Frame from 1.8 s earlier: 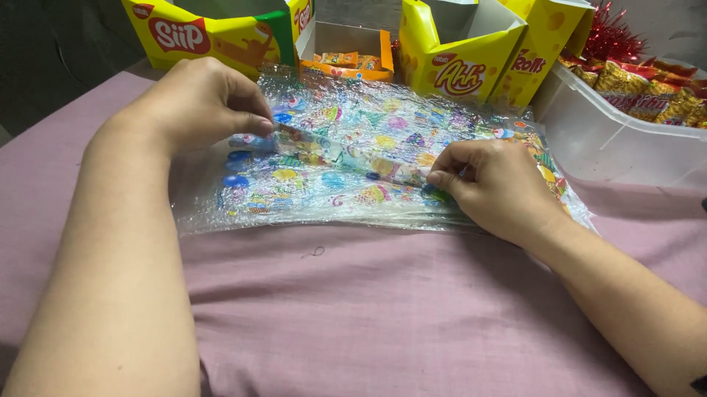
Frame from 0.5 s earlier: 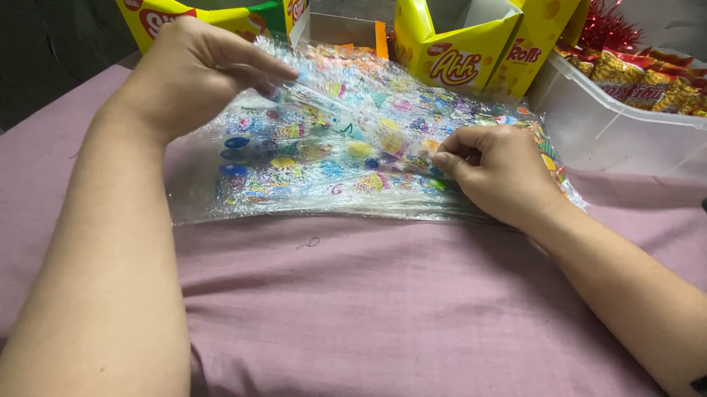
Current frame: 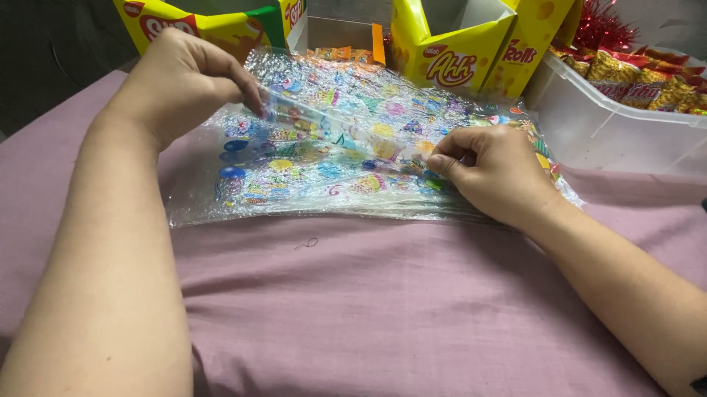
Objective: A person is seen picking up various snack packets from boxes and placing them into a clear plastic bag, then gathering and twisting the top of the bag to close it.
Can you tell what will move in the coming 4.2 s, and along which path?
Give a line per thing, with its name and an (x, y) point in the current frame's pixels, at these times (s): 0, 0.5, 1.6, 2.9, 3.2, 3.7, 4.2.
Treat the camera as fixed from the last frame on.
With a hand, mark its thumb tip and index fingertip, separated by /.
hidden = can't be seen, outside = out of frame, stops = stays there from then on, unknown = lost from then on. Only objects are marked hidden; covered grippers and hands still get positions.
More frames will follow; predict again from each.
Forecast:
clear party-print plastic bag filled with snacks: (404, 135) (422, 139) (408, 139) (410, 118) (411, 115) stops
left hand: (239, 97)/(266, 104) (398, 115)/(384, 111) (207, 141)/(216, 121) (443, 146)/(430, 142) (435, 142)/(427, 140) (430, 140)/(427, 139) (436, 134)/(421, 141)
right hand: (432, 160)/(435, 164) (432, 164)/(436, 167) (432, 166)/(432, 167) (436, 140)/(435, 129) (426, 141)/(435, 134) (428, 139)/(434, 131) (434, 137)/(436, 128)

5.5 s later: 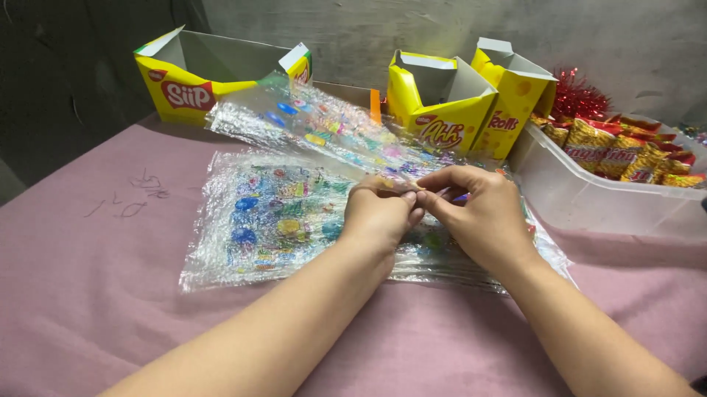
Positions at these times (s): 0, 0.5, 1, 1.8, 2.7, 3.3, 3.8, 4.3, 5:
clear party-print plastic bag filled with snacks: (398, 168) (397, 167) (403, 168) (396, 177) (399, 177) (404, 176) (405, 177) (406, 171) (424, 170)
left hand: (413, 192)/(412, 187) (411, 189)/(409, 182) (419, 191)/(413, 186) (423, 200)/(409, 195) (422, 197)/(411, 189) (423, 190)/(405, 180) (428, 187)/(415, 178) (429, 188)/(407, 173) (314, 109)/(316, 107)
right hand: (420, 198)/(419, 184) (420, 195)/(417, 184) (426, 191)/(425, 187) (419, 199)/(418, 185) (422, 194)/(414, 186) (424, 189)/(417, 184) (426, 190)/(418, 182) (423, 186)/(424, 174) (440, 185)/(439, 184)

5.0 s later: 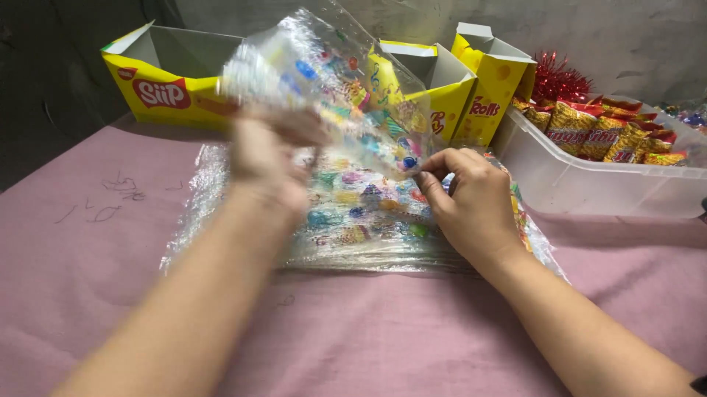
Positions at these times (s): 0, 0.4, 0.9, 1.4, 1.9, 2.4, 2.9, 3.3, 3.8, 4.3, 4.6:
clear party-print plastic bag filled with snacks: (403, 158) (402, 169) (391, 171) (389, 173) (389, 175) (378, 179) (380, 181) (379, 181) (388, 186) (387, 176) (391, 173)
left hand: (284, 98)/(289, 97) (272, 127)/(224, 48) (251, 130)/(208, 53) (202, 93)/(184, 63) (354, 175)/(361, 178) (337, 173)/(351, 178) (298, 172)/(307, 173) (328, 162)/(335, 147) (371, 186)/(376, 179) (264, 154)/(263, 152) (193, 150)/(187, 146)
right hand: (421, 173)/(420, 172) (421, 180)/(420, 178) (416, 185)/(415, 182) (411, 187)/(411, 183) (411, 189)/(409, 187) (397, 198)/(393, 186) (402, 199)/(403, 195) (399, 199)/(402, 197) (398, 198)/(403, 194) (410, 191)/(411, 188) (414, 187)/(417, 186)

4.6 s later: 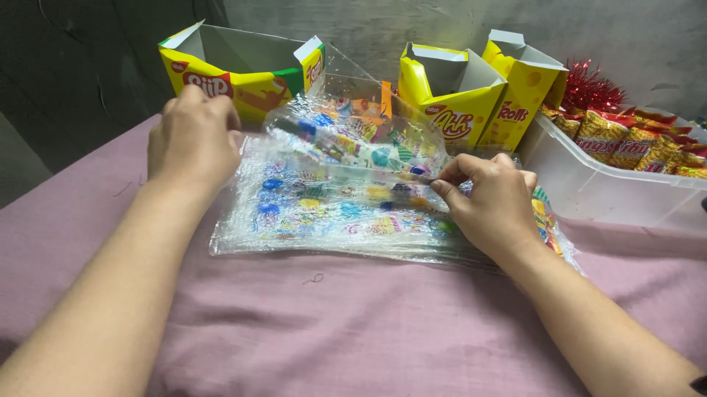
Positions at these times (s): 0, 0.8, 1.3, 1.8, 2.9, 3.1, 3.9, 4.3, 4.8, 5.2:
clear party-print plastic bag filled with snacks: (416, 170) (427, 157) (434, 145) (423, 157) (414, 161) stops
left hand: (234, 138)/(229, 134) (305, 207)/(300, 206) (440, 170)/(421, 149) (433, 179)/(423, 167) (430, 172)/(425, 168) (426, 168)/(424, 166) (433, 166)/(418, 156) (432, 173)/(411, 163) (438, 168)/(417, 158) (436, 173)/(418, 161)
right hand: (438, 184)/(441, 183) (444, 174)/(445, 173) (446, 162)/(445, 162) (438, 169)/(438, 163) (424, 171)/(428, 165) (426, 169)/(426, 166) (430, 169)/(428, 159) (428, 166)/(436, 160) (424, 163)/(425, 161) (428, 166)/(426, 162)

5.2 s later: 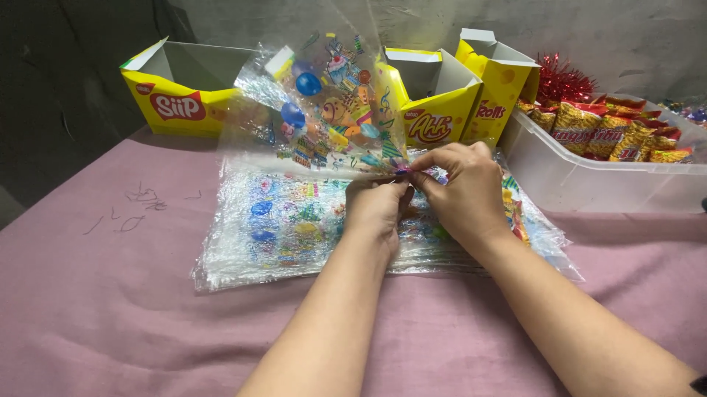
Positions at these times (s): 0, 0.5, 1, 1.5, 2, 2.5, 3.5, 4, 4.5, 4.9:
clear party-print plastic bag filled with snacks: (400, 169) (402, 170) (399, 170) (400, 170) (399, 170) (408, 163) (409, 181) (413, 177) (419, 178) (420, 178)
left hand: (419, 178)/(401, 166) (420, 177)/(405, 168) (418, 173)/(400, 168) (419, 174)/(400, 163) (420, 167)/(395, 157) (396, 152)/(378, 138) (221, 69)/(199, 51) (286, 159)/(283, 145) (347, 124)/(349, 88) (332, 159)/(327, 160)
right hand: (411, 172)/(409, 168) (414, 172)/(413, 163) (409, 170)/(413, 163) (413, 174)/(405, 167) (412, 168)/(408, 162) (422, 174)/(416, 169) (422, 186)/(414, 186) (429, 181)/(425, 179) (436, 182)/(432, 179) (438, 182)/(434, 180)

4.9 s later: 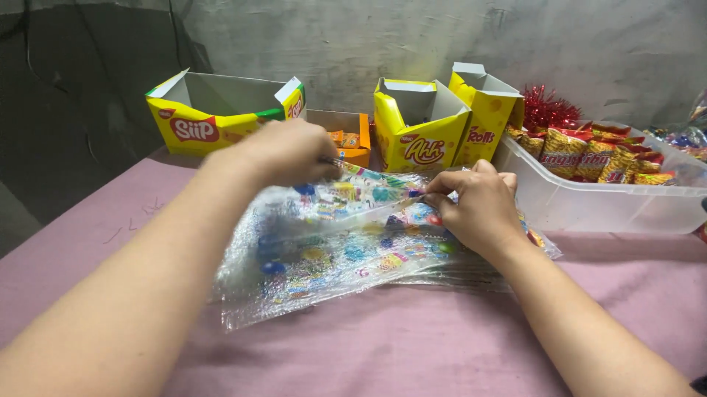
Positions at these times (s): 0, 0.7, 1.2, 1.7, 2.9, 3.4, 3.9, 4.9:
clear party-print plastic bag filled with snacks: (415, 194) (406, 194) (392, 196) (400, 188) (429, 168) (438, 183) (442, 199) (450, 208)
left hand: (334, 176)/(330, 177) (289, 149)/(257, 124) (248, 166)/(233, 132) (260, 184)/(224, 135) (325, 187)/(318, 169) (445, 163)/(469, 188) (444, 188)/(469, 204) (450, 207)/(486, 214)
right hand: (432, 199)/(429, 197) (423, 198)/(420, 197) (410, 200)/(406, 198) (416, 197)/(414, 194) (439, 172)/(435, 175) (437, 169)/(432, 168) (441, 177)/(440, 177) (457, 190)/(455, 194)

